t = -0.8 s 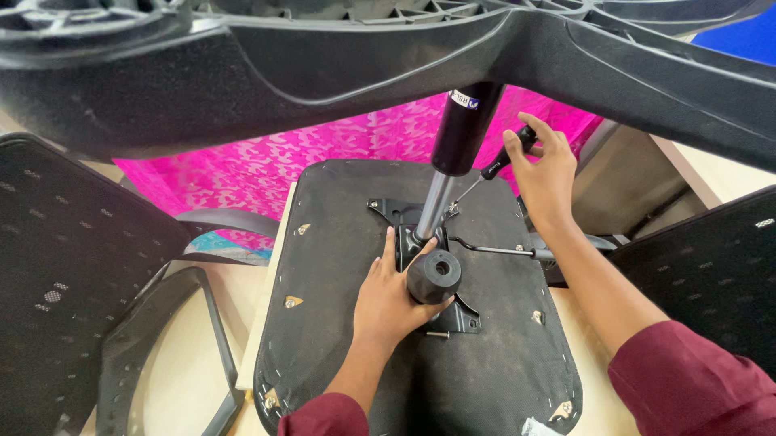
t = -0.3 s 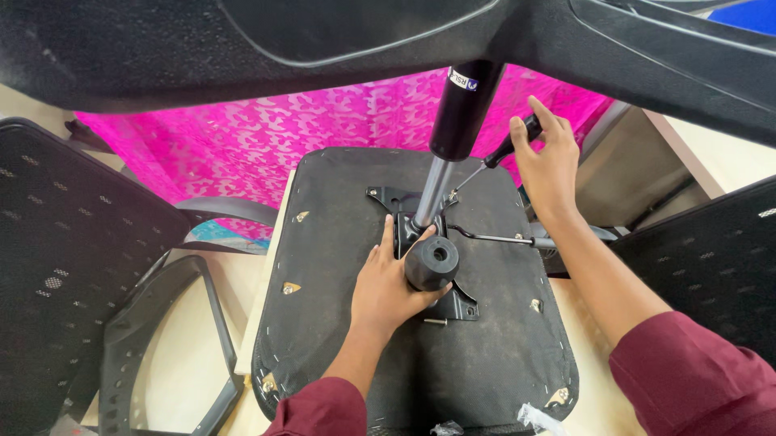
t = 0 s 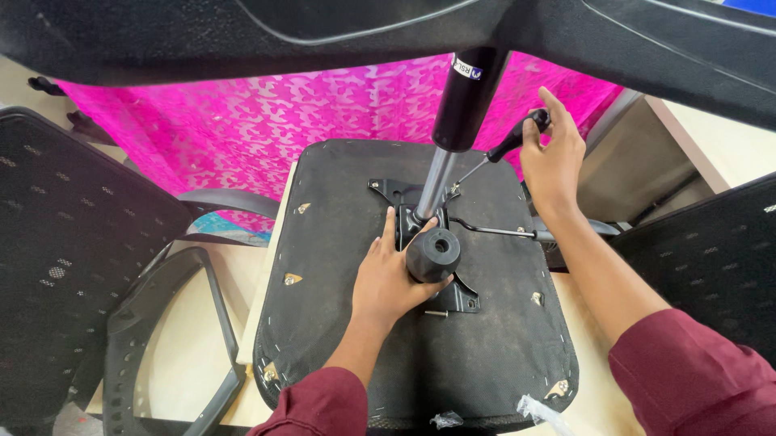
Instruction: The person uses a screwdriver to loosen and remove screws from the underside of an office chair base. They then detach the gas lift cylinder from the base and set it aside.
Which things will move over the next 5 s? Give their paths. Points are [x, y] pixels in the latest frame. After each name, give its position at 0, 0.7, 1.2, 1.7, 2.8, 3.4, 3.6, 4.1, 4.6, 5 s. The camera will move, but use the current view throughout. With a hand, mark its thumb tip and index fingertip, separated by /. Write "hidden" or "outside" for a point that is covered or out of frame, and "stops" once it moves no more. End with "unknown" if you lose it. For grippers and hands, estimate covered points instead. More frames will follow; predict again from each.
black-handled screwdriver: [500, 151] [496, 151] [496, 153] [498, 151] [503, 148] [495, 211] [486, 207] [481, 209] [480, 212] [488, 199]
right hand: [525, 116]/[544, 85] [514, 118]/[533, 95] [515, 124]/[533, 102] [519, 123]/[533, 100] [529, 113]/[540, 83] [491, 160]/[475, 178] [486, 163]/[469, 184] [475, 164]/[463, 179] [466, 169]/[462, 180] [468, 154]/[466, 159]

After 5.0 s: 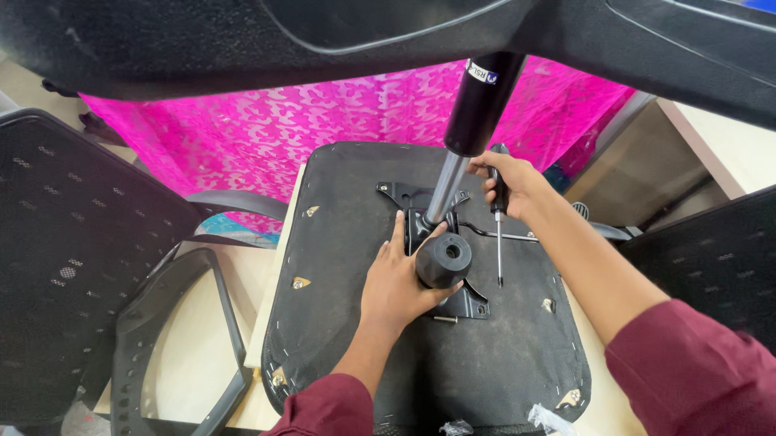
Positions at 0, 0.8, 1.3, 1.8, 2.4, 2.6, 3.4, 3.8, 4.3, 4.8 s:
black-handled screwdriver: [500, 203] [499, 270] [484, 279] [488, 271] [492, 269] [495, 284] [361, 158] [376, 151] [379, 139] [404, 115]
silver screw: [469, 207] [454, 267] [434, 277] [417, 301] [428, 324] stops
left hand: [459, 288]/[447, 223] [418, 289]/[406, 230] [433, 275]/[442, 279] [415, 298]/[423, 296] [437, 325]/[431, 318] [441, 294]/[434, 286] [380, 164]/[347, 118] [386, 157]/[372, 119] [389, 151]/[380, 110] [416, 114]/[417, 85]
right hand: [479, 157]/[477, 163] [467, 279]/[471, 276] [447, 292]/[449, 283] [447, 271]/[436, 246] [448, 268]/[439, 246] [476, 228]/[445, 211] [396, 260]/[403, 244] [399, 264]/[411, 257] stops

